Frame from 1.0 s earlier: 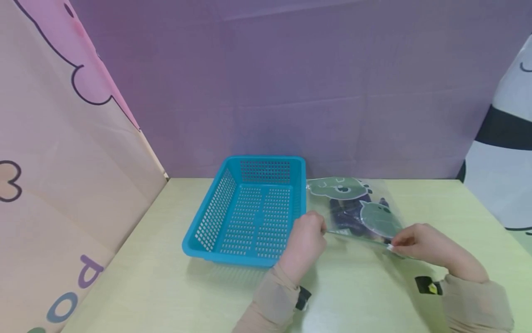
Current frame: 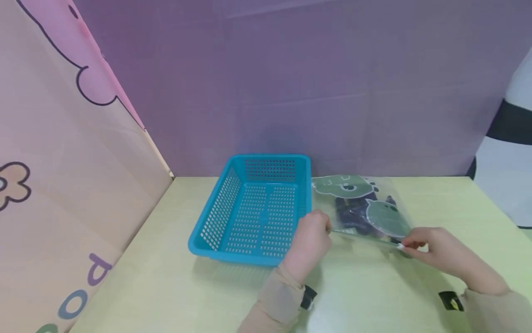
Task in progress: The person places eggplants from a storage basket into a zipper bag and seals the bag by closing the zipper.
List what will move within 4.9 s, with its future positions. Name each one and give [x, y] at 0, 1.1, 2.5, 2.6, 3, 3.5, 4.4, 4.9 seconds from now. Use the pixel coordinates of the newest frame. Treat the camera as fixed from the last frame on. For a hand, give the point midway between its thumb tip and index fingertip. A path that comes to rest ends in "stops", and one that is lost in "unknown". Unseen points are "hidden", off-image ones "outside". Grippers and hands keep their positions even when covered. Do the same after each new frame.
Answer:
right hand: [403, 250] [411, 252] [416, 254] [416, 254] [418, 253] [418, 254] [422, 254] [425, 255]

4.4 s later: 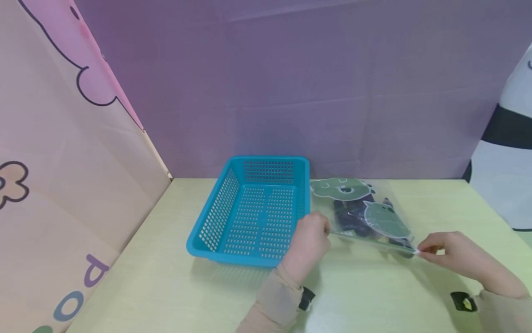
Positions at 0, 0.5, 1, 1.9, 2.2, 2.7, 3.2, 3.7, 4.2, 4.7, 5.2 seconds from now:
right hand: [419, 255] [421, 256] [423, 256] [427, 256] [428, 257] [429, 256] [431, 256] [434, 257] stops

